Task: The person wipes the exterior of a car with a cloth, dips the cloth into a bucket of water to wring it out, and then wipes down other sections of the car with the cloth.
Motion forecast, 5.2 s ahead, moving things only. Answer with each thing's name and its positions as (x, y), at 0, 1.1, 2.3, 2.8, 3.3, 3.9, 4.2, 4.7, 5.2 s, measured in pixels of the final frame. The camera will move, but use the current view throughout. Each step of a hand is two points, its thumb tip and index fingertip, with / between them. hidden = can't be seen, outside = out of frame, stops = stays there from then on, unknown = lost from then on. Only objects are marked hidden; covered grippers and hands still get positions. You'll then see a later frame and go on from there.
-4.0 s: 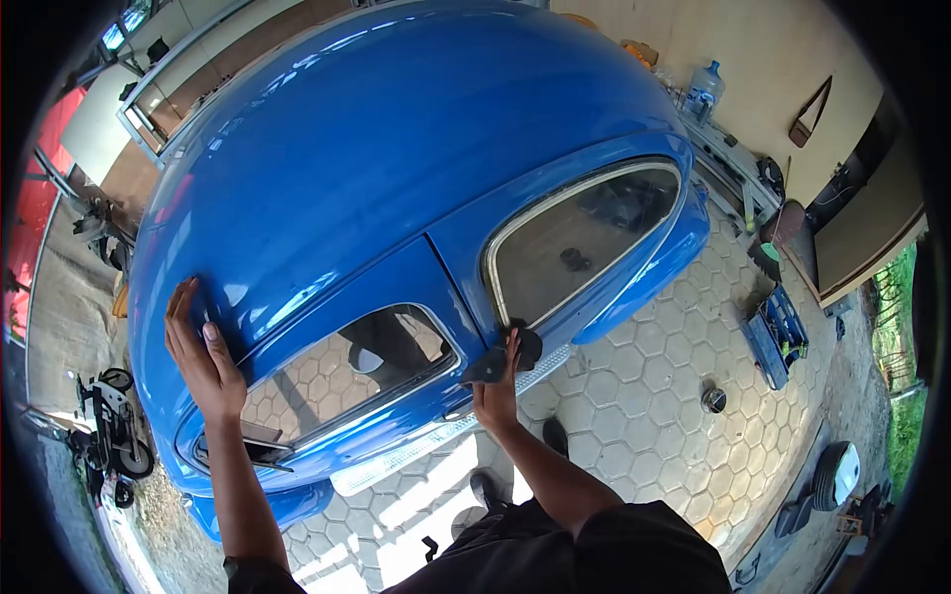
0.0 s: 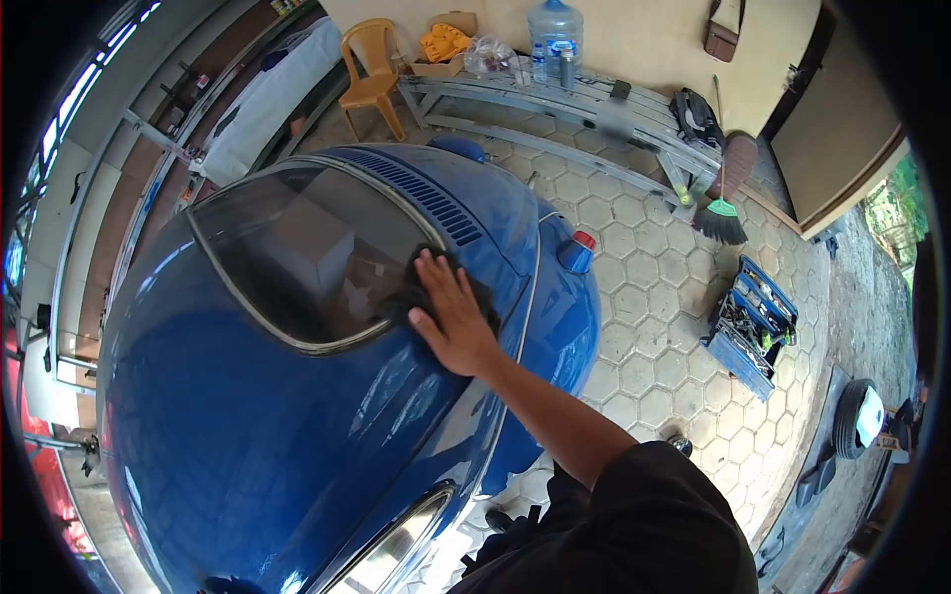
dark gray cloth: (440, 293) (175, 253) (138, 335) (151, 323) (215, 372) (210, 321) (324, 397) (484, 229) (507, 322)
left hand: outside/(202, 590) outside/(188, 591) outside outside outside stops
right hand: (414, 312)/(426, 259) (151, 259)/(153, 241) (132, 363)/(123, 330) (138, 348)/(132, 308) (227, 410)/(197, 345) (184, 346)/(187, 286) (327, 449)/(293, 385) (475, 231)/(485, 213) (508, 330)/(506, 314)

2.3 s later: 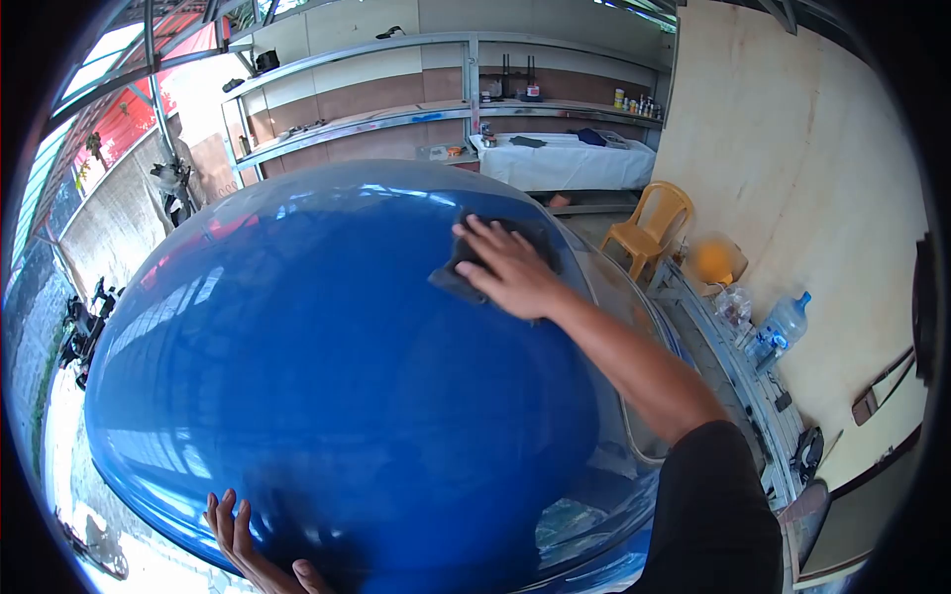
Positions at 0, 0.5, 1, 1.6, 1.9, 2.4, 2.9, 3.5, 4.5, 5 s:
dark gray cloth: (487, 258) (506, 267) (600, 407) (575, 347) (629, 486) (674, 439) (653, 509) (631, 525) (562, 579) (364, 593)
left hand: (298, 558)/(236, 508) (300, 575)/(251, 513) (290, 562)/(252, 512) (282, 549)/(248, 502) (351, 577)/(297, 524) (276, 553)/(242, 502) (294, 558)/(265, 509) (330, 562)/(287, 538) outside/(307, 583) outside
right hand: (460, 267)/(463, 225) (484, 269)/(490, 227) (578, 438)/(600, 372) (553, 341)/(579, 300) (598, 518)/(629, 465) (673, 437)/(681, 429) (654, 514)/(653, 502) (629, 526)/(642, 518) (559, 575)/(567, 567) (354, 582)/(380, 585)

